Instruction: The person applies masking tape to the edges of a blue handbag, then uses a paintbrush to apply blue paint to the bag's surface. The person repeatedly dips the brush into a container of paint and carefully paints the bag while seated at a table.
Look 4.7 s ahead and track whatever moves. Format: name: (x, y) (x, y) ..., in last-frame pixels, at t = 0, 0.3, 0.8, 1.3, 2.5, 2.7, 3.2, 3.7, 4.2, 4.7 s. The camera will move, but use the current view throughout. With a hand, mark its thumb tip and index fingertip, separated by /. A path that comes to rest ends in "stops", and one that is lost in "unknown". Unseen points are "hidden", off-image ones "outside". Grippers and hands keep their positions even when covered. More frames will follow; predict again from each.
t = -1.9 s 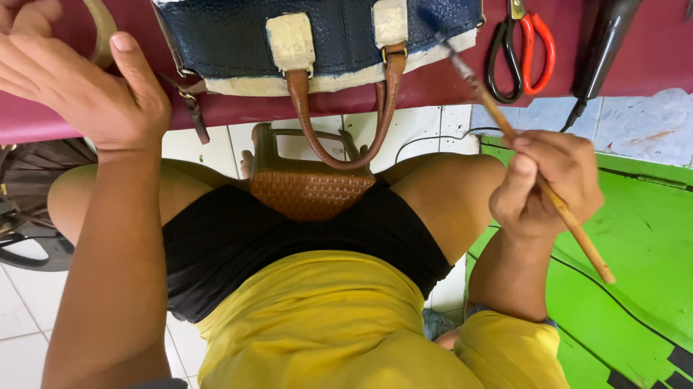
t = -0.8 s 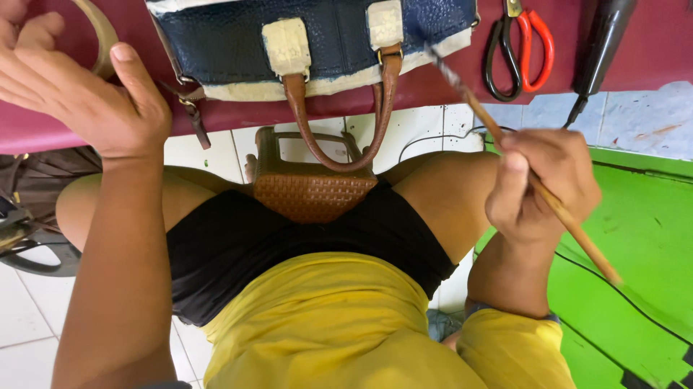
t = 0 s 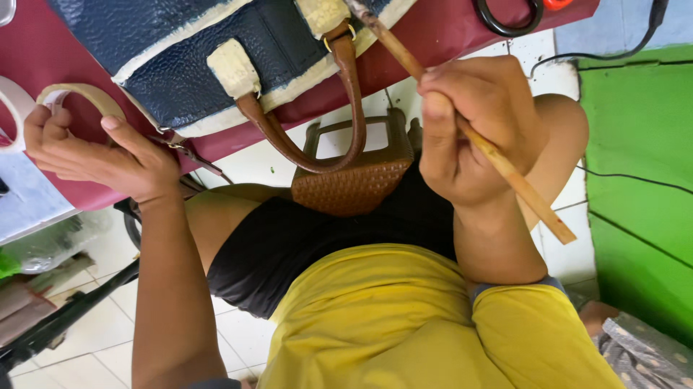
wooden paintbrush: (446, 104) (415, 115) (412, 121) (438, 102) (424, 95) (421, 91) (400, 98) (427, 96) (459, 110) (531, 108)
left hand: (103, 122)/(78, 116) (101, 123)/(63, 115) (100, 124)/(78, 119) (94, 126)/(77, 119) (80, 138)/(63, 123) (79, 138)/(65, 124) (110, 123)/(89, 112) (117, 117)/(125, 142) (123, 118)/(142, 159) (115, 119)/(76, 124)
right hand: (437, 96)/(429, 83) (403, 108)/(393, 95) (398, 116)/(390, 100) (424, 89)/(412, 81) (416, 108)/(428, 92) (412, 106)/(424, 90) (396, 107)/(404, 90) (408, 103)/(416, 78) (438, 110)/(454, 88) (538, 115)/(540, 99)

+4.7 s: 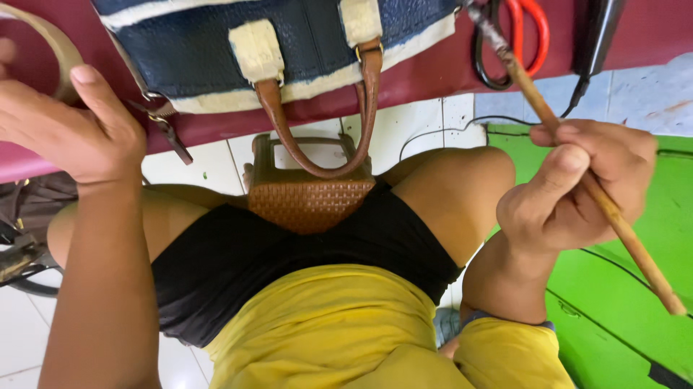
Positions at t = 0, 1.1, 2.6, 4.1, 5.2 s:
wooden paintbrush: (563, 143) (610, 116) (579, 120) (537, 116) (584, 89)
left hand: (77, 71)/(11, 63) (77, 69)/(26, 58) (81, 69)/(27, 59) (75, 72)/(21, 56) (55, 76)/(10, 54)
right hand: (579, 147)/(562, 138) (634, 116)/(603, 115) (602, 119)/(575, 115) (541, 115)/(522, 110) (554, 58)/(538, 70)

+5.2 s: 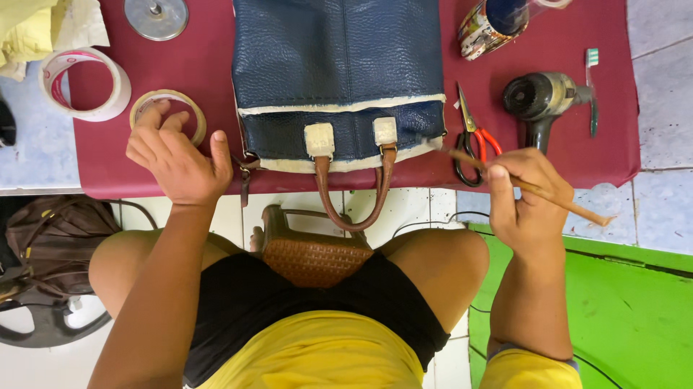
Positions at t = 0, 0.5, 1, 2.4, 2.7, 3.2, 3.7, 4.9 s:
wooden paintbrush: (513, 180) (505, 185) (504, 212) (496, 178) (507, 182) (496, 161) (483, 136) (453, 182)
right hand: (496, 162)/(489, 168) (495, 175)/(491, 179) (497, 204)/(490, 202) (494, 171)/(486, 172) (496, 166)/(487, 170) (496, 150)/(484, 157) (475, 120)/(462, 133) (456, 177)/(445, 176)

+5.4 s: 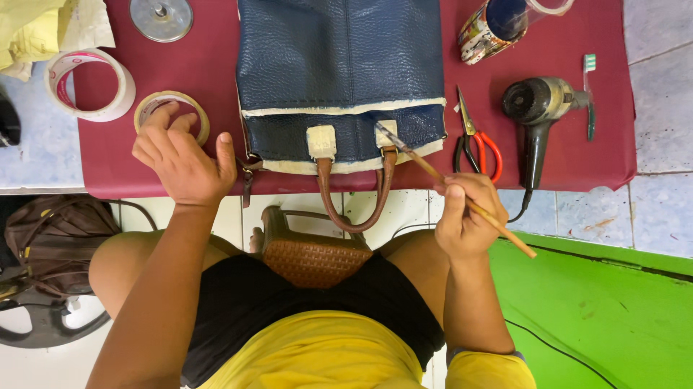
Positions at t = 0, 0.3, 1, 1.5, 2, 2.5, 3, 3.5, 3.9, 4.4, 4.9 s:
wooden paintbrush: (452, 187) (457, 190) (481, 174) (521, 131) (513, 102) (516, 108) (505, 148) (468, 194) (464, 200) (450, 209) (451, 212)
left hand: (226, 137)/(194, 121) (226, 136)/(195, 120) (226, 137)/(195, 121) (221, 135)/(192, 121) (221, 135)/(192, 121) (221, 134)/(192, 121) (222, 135)/(193, 121) (232, 136)/(199, 122) (243, 141)/(214, 130) (252, 146)/(219, 124) (253, 145)/(221, 124)
right hand: (460, 183)/(447, 181) (457, 186)/(446, 186) (481, 163)/(467, 166) (518, 114)/(502, 124) (508, 88)/(495, 100) (509, 94)/(501, 107) (501, 135)/(491, 146) (466, 185)/(459, 182) (467, 196)/(455, 190) (442, 200)/(449, 199) (445, 205)/(452, 204)

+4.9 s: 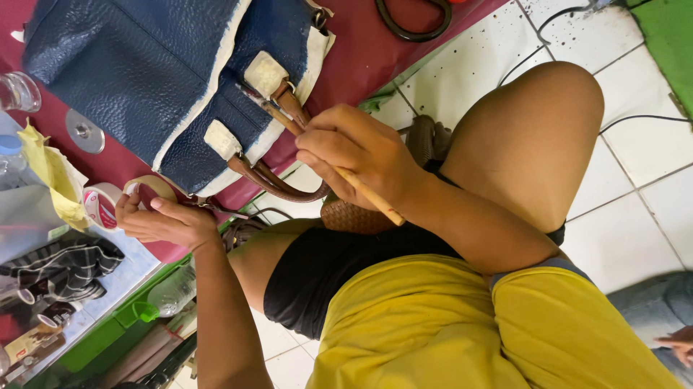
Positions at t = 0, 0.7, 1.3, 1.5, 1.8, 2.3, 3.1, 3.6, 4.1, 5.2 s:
wooden paintbrush: (316, 149) (312, 149) (321, 138) (321, 123) (366, 144) (350, 127) (370, 138) (367, 150) (356, 150) (384, 149)
left hand: (150, 203)/(137, 195) (149, 203)/(136, 197) (151, 203)/(140, 198) (151, 205)/(143, 201) (146, 208)/(140, 203) (143, 213)/(139, 205) (137, 215)/(138, 207) stops
right hand: (302, 148)/(301, 144) (298, 150)/(295, 142) (311, 140)/(308, 129) (311, 130)/(308, 115) (335, 131)/(345, 126) (331, 123)/(345, 122) (358, 150)/(375, 135) (360, 162)/(372, 151) (347, 158)/(362, 144) (378, 171)/(395, 148)

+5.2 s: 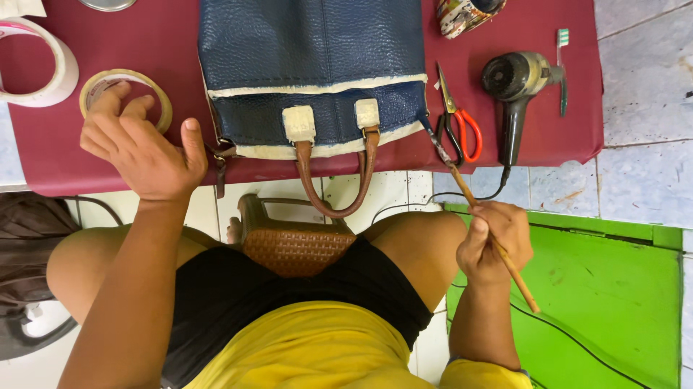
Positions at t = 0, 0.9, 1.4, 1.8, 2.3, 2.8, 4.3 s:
wooden paintbrush: (479, 212) (442, 184) (441, 175) (473, 199) (464, 208) (428, 196) (398, 193)
left hand: (186, 123)/(151, 108) (191, 122)/(157, 106) (194, 125)/(159, 107) (198, 125)/(163, 105) (205, 127)/(161, 103) (198, 127)/(159, 105) (181, 119)/(134, 91)
right hand: (480, 221)/(472, 215) (444, 193)/(438, 187) (448, 186)/(444, 180) (487, 211)/(490, 212) (482, 216)/(480, 227) (427, 188)/(427, 204) (388, 181)/(394, 183)

